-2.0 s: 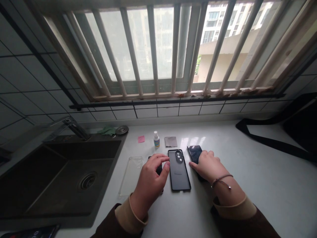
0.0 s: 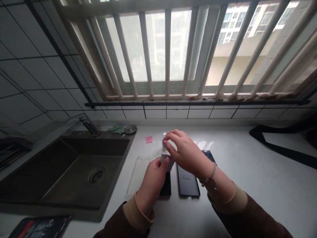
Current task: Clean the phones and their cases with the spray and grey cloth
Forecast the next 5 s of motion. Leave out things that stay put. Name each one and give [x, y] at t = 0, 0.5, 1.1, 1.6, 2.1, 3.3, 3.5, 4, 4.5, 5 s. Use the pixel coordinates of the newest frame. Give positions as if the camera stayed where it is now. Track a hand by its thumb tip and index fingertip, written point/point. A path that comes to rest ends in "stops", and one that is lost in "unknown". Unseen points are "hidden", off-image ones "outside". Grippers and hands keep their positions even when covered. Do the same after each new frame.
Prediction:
grey cleaning cloth: [168, 162] [169, 166] [173, 159] [184, 176] [166, 179] [183, 171] [178, 165] [176, 165] [176, 162] [171, 160]
small white spray bottle: [164, 144] [165, 140] [175, 145] [172, 157] [172, 157] [167, 151] [178, 141] [193, 158] [191, 161] [192, 161]
small clear bottle cap: hidden hidden hidden [172, 149] [180, 137] hidden hidden [186, 147] stops
left hand: [170, 156]/[174, 159] [167, 155]/[171, 155] [170, 156]/[174, 154] [180, 167]/[185, 169] [165, 165]/[174, 169] [175, 164]/[183, 163] [172, 158]/[179, 155] [172, 156]/[179, 155] [171, 154]/[178, 155] [167, 153]/[173, 154]
right hand: [165, 144]/[164, 145] [164, 144]/[161, 136] [175, 136]/[170, 134] [168, 143]/[171, 147] [178, 131]/[179, 134] [166, 151]/[162, 158] [177, 130]/[173, 138] [180, 157]/[181, 159] [178, 161]/[182, 163] [180, 159]/[182, 163]

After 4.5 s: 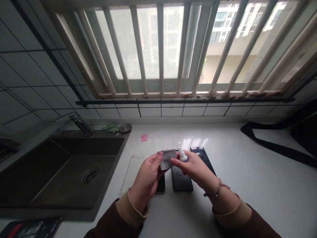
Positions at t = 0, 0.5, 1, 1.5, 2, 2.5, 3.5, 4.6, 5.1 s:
small white spray bottle: [183, 157] [184, 157] [185, 154] [187, 156] [187, 153] [185, 158] [182, 157] [185, 154] [190, 158]
left hand: [164, 152]/[171, 152] [160, 150]/[166, 151] [164, 154]/[168, 153] [164, 153]/[168, 148] [166, 155]/[172, 154] [162, 152]/[165, 148] [164, 155]/[167, 156] stops
right hand: [171, 158]/[175, 160] [172, 156]/[175, 160] [175, 153]/[175, 149] [177, 155]/[178, 157] [175, 152]/[179, 155] [173, 161]/[173, 157] [172, 156]/[177, 164] [176, 153]/[179, 162] [189, 141]/[183, 149]

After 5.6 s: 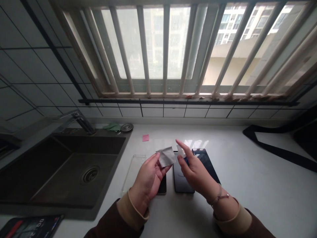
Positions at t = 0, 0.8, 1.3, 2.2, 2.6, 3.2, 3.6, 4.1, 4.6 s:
grey cleaning cloth: [166, 157] [166, 156] [166, 156] [165, 156] [166, 158] [170, 159] [168, 157] [156, 153] [155, 153]
small white spray bottle: [188, 159] [180, 159] [180, 158] [185, 155] [191, 152] [188, 152] [189, 151] [176, 135] [164, 137]
left hand: [161, 152]/[167, 149] [152, 148]/[168, 147] [151, 147]/[167, 147] [159, 149]/[165, 148] [168, 155]/[169, 152] [178, 165]/[176, 154] [176, 163]/[173, 153] [147, 149]/[154, 145] [147, 150]/[153, 145]

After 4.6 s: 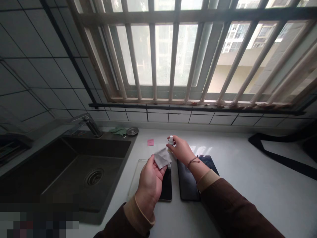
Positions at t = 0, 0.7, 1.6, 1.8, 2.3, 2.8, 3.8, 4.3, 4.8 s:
grey cleaning cloth: [162, 158] [162, 159] [165, 161] [165, 161] [165, 160] [166, 161] [181, 165] [190, 162] [189, 165]
clear phone case: [136, 177] [136, 177] [136, 177] [136, 177] [136, 177] [136, 177] [136, 177] [136, 177] [150, 172]
left hand: [155, 154]/[160, 150] [156, 155]/[162, 152] [158, 155]/[163, 153] [158, 155]/[163, 152] [158, 156]/[164, 152] [160, 155]/[165, 152] [174, 159]/[178, 158] [137, 174]/[134, 174] unknown
right hand: [168, 145]/[168, 140] [186, 149]/[187, 145] [173, 137]/[170, 134] [172, 139]/[169, 136] [171, 142]/[170, 137] [172, 140]/[171, 130] [189, 160]/[180, 162] [198, 153]/[190, 156] [195, 156]/[189, 159]

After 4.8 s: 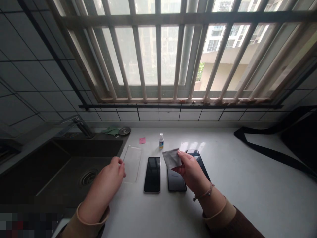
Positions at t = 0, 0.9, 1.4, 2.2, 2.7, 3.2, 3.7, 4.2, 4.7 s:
grey cleaning cloth: [172, 159] [173, 163] [176, 151] [170, 151] [170, 149] [169, 152] [162, 161] [155, 174] [183, 149]
clear phone case: [142, 168] [167, 157] [169, 172] [172, 174] [171, 174] [170, 174] [165, 165] [159, 159] [160, 164]
right hand: [177, 150]/[173, 154] [177, 152]/[172, 156] [178, 154]/[174, 148] [173, 157]/[166, 152] [174, 158]/[166, 151] [174, 158]/[167, 154] [167, 166]/[160, 163] [159, 178]/[152, 177] [186, 145]/[184, 146]

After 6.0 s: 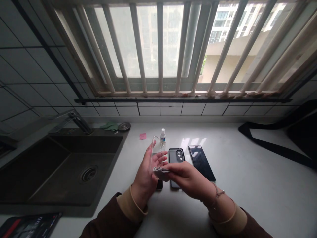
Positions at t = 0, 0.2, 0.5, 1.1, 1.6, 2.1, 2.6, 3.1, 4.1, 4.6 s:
grey cleaning cloth: [162, 173] [180, 147] [173, 150] [167, 163] [169, 153] [162, 169] [170, 169] [170, 153] [162, 174] [168, 166]
clear phone case: [159, 155] [159, 158] [166, 165] [162, 159] [167, 166] [162, 159] [162, 157] [166, 166] [161, 156] [163, 155]
left hand: [151, 147]/[155, 143] [152, 146]/[163, 144] [162, 150]/[173, 149] [157, 148]/[164, 144] [163, 151]/[171, 148] [156, 148]/[161, 144] [157, 148]/[162, 145] [165, 152]/[171, 150] [155, 147]/[160, 146] [161, 150]/[165, 145]
right hand: [166, 174]/[157, 173] [185, 148]/[178, 144] [180, 157]/[172, 147] [176, 161]/[167, 159] [177, 158]/[167, 150] [171, 172]/[160, 170] [174, 162]/[168, 164] [179, 157]/[169, 151] [165, 172]/[160, 176] [169, 159]/[163, 159]

